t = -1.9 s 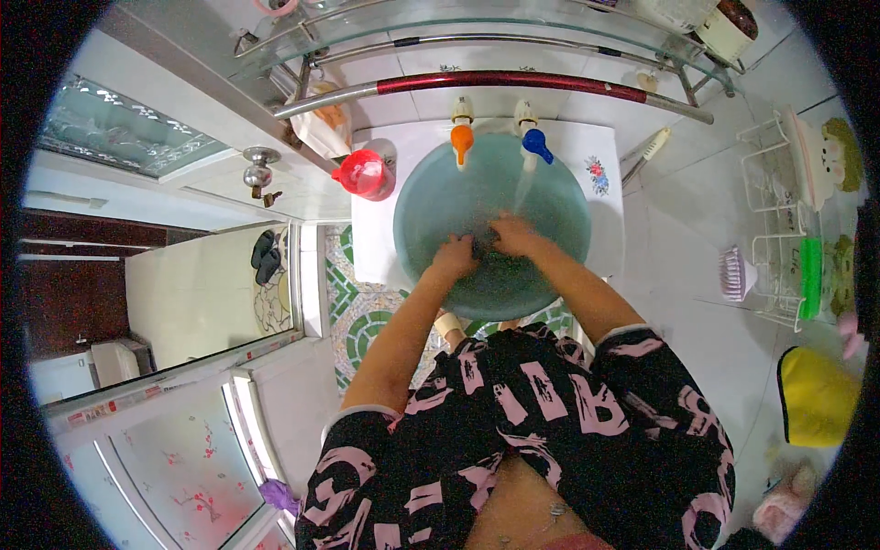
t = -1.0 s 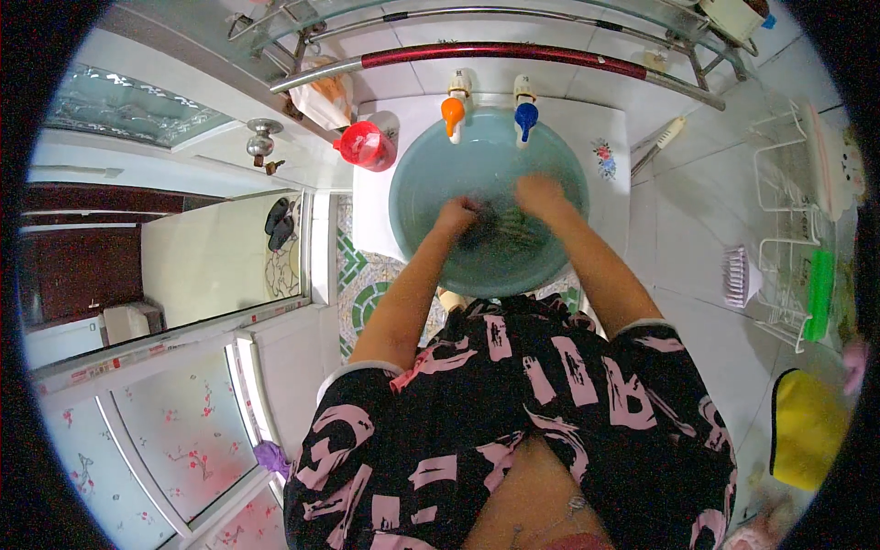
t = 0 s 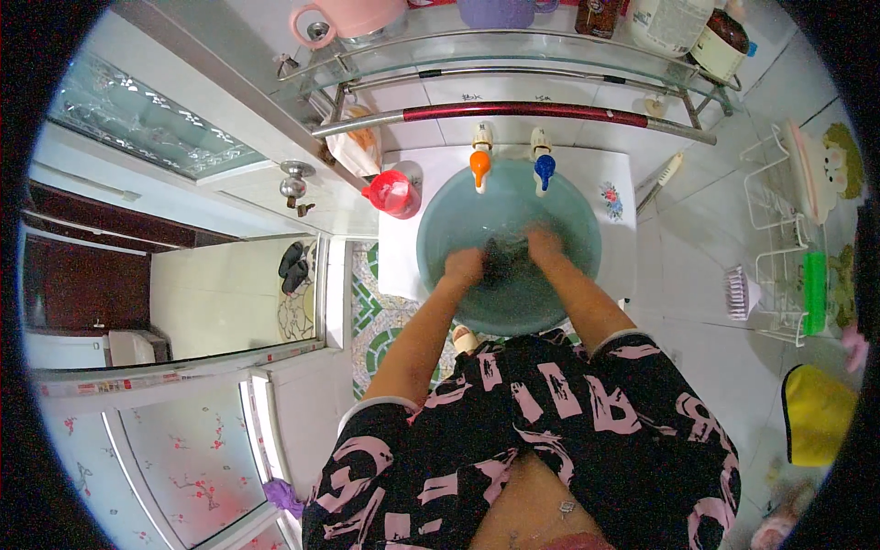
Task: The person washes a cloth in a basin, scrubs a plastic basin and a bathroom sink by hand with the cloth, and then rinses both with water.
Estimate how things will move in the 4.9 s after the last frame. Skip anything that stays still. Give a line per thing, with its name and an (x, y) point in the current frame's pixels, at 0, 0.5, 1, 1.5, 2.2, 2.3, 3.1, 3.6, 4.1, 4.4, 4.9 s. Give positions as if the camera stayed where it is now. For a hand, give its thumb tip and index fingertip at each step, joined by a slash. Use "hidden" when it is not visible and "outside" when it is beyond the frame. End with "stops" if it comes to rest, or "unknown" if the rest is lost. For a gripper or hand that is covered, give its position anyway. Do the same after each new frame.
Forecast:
grey-green cleaning cloth: (505, 257) (526, 244) (516, 251) (529, 226) (510, 243) (503, 239) (592, 204) (556, 157) (618, 201) (593, 293) (624, 245)
left hand: (481, 268)/(480, 261) (521, 227)/(530, 217) (516, 218)/(516, 219) (535, 221)/(536, 216) (512, 208)/(520, 212) (500, 205)/(509, 207) (494, 258)/(495, 239) (469, 278)/(468, 265) (461, 270)/(465, 258) (457, 272)/(457, 251) (453, 294)/(445, 276)
right hand: (527, 250)/(523, 232) (525, 236)/(517, 236) (527, 220)/(511, 227) (522, 216)/(510, 219) (509, 224)/(503, 237) (501, 225)/(503, 237) (618, 202)/(607, 192) (559, 175)/(552, 161) (622, 220)/(623, 199) (586, 315)/(591, 289) (607, 259)/(614, 239)

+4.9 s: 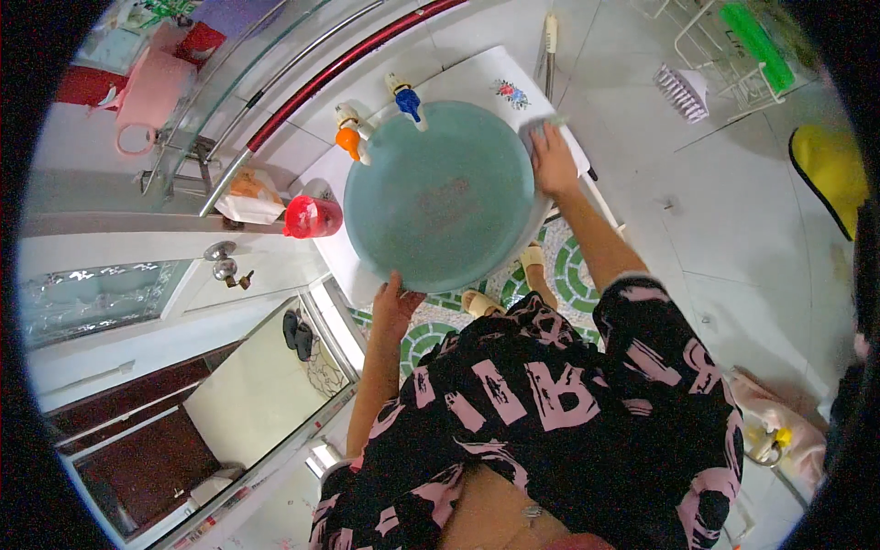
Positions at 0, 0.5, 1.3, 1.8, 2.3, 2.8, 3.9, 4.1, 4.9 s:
grey-green cleaning cloth: (546, 132) (554, 159) (382, 96) (388, 87) (421, 110) (403, 95) (356, 123) (348, 131) (369, 122)
right hand: (538, 155)/(532, 132) (561, 172)/(557, 148) (384, 87)/(376, 83) (388, 88)/(386, 80) (415, 80)/(404, 90) (389, 93)/(384, 90) (334, 116)/(340, 108) (351, 124)/(354, 118) (340, 118)/(347, 117)

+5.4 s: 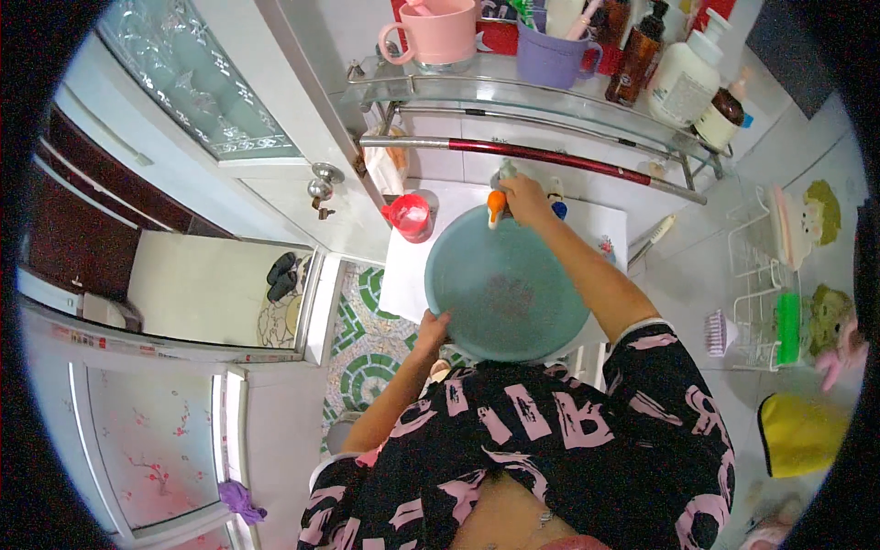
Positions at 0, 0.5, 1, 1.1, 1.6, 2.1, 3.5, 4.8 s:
grey-green cleaning cloth: (505, 176) (504, 177) (503, 222) (502, 201) (495, 225) (538, 294) (605, 327) (514, 239)
teal plastic basin: (507, 282) (513, 283) (512, 282) (510, 282) (512, 281) (517, 283) (621, 286) (616, 281)
left hand: (447, 311)/(445, 307) (450, 310)/(447, 307) (443, 315)/(439, 311) (440, 312)/(433, 309) (444, 317)/(436, 309) (459, 328)/(454, 323) (564, 290)/(565, 281) (409, 284)/(416, 283)
right hand: (505, 190)/(503, 183) (504, 188)/(503, 184) (500, 232)/(503, 223) (490, 218)/(505, 202) (489, 253)/(492, 232) (539, 305)/(541, 293) (621, 333)/(624, 318) (518, 234)/(519, 226)

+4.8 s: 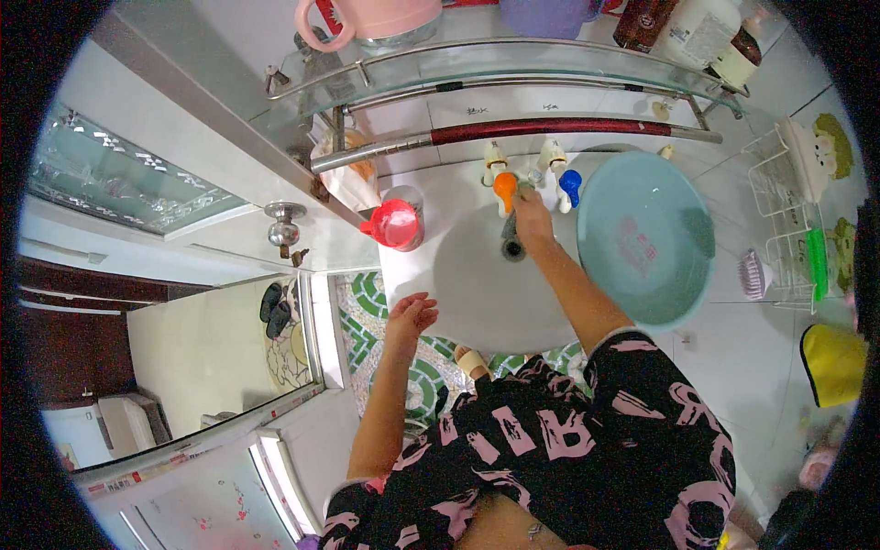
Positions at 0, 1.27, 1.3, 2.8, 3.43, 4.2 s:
grey-green cleaning cloth: (516, 213) (421, 200) (417, 201) (510, 242) (548, 277) (469, 304)
red plastic cup: (396, 224) (396, 278) (395, 286) (370, 342) (383, 312) (406, 252)
left hand: (419, 301)/(425, 295) (378, 288)/(370, 263) (376, 302)/(367, 276) (355, 364)/(340, 340) (366, 332)/(352, 308) (384, 267)/(376, 250)
right hand: (519, 207)/(517, 197) (419, 212)/(424, 190) (408, 218)/(413, 194) (515, 225)/(505, 230) (550, 291)/(549, 285) (479, 321)/(482, 307)

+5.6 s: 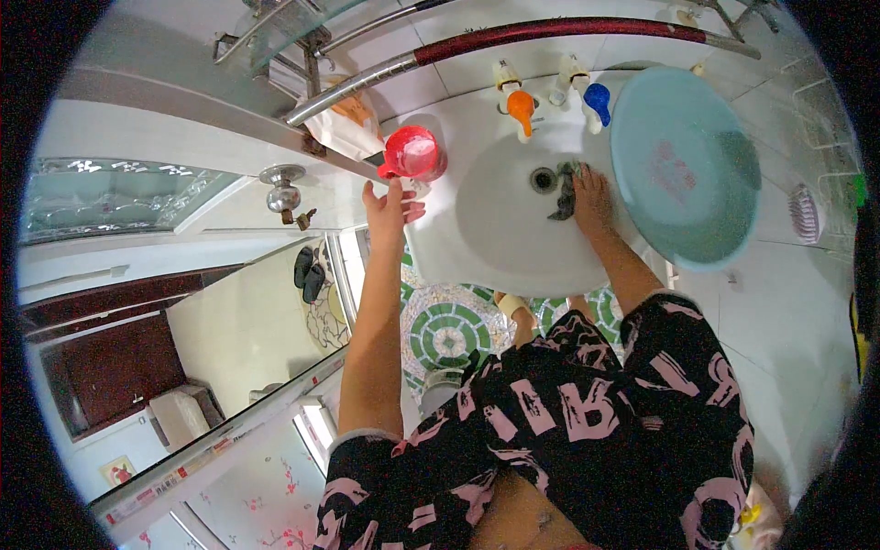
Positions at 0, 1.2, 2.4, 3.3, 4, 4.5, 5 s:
grey-green cleaning cloth: (567, 192) (576, 180) (476, 258) (603, 266) (682, 278) (731, 247) (719, 264)
left hand: (399, 183)/(377, 181) (393, 338)/(391, 329) (394, 333)/(397, 323) (444, 269)/(450, 258) (425, 130)/(418, 143) (408, 136)/(402, 141) (448, 128)/(433, 139)
right hand: (578, 198)/(576, 175) (585, 182)/(588, 166) (491, 280)/(475, 261) (619, 282)/(604, 268) (720, 256)/(693, 247) (747, 221)/(737, 221) (734, 238)/(720, 237)

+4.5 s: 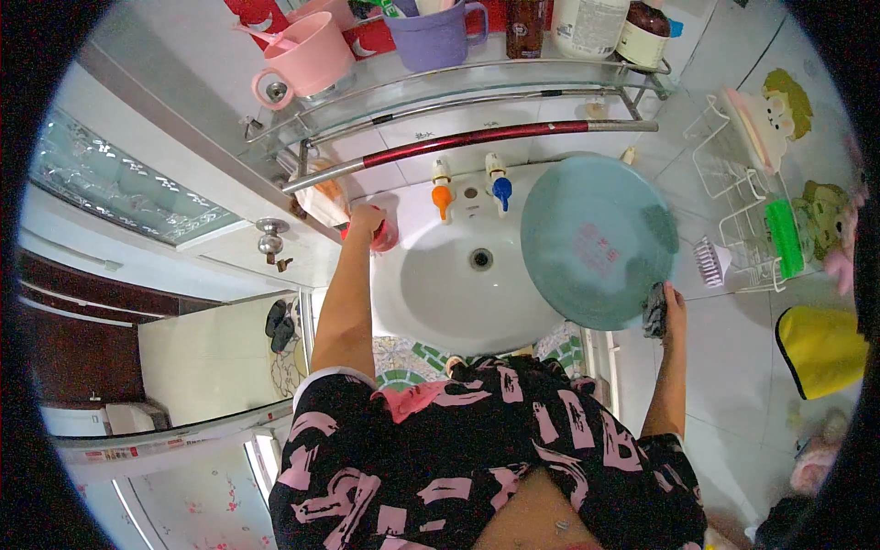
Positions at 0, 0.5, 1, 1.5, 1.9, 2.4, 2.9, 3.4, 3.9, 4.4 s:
grey-green cleaning cloth: (655, 311) (641, 327) (596, 361) (557, 350) (550, 340) (573, 349) (549, 285) (490, 255) (488, 277) hidden
teal plastic basin: (600, 242) (602, 250) (559, 278) (505, 279) (499, 273) (490, 274) stops
red plastic cup: (380, 231) (392, 225) (386, 228) (381, 218) (385, 216) (374, 220) (362, 226) (372, 229) stops
left hand: (379, 210)/(374, 214) (408, 208)/(397, 216) (409, 227)/(395, 228) (400, 231)/(395, 232) (398, 228)/(396, 228) (399, 233)/(387, 234) (372, 212)/(384, 220) (503, 268)/(499, 250) (516, 254)/(501, 238) (507, 248)/(505, 241)
right hand: (669, 285)/(661, 288) (654, 302)/(643, 303) (612, 338)/(597, 337) (565, 334)/(560, 327) (560, 313)/(549, 315) (580, 323)/(564, 328) (567, 257)/(541, 257) (498, 241)/(482, 246) (510, 248)/(494, 250) (505, 249)/(491, 257)

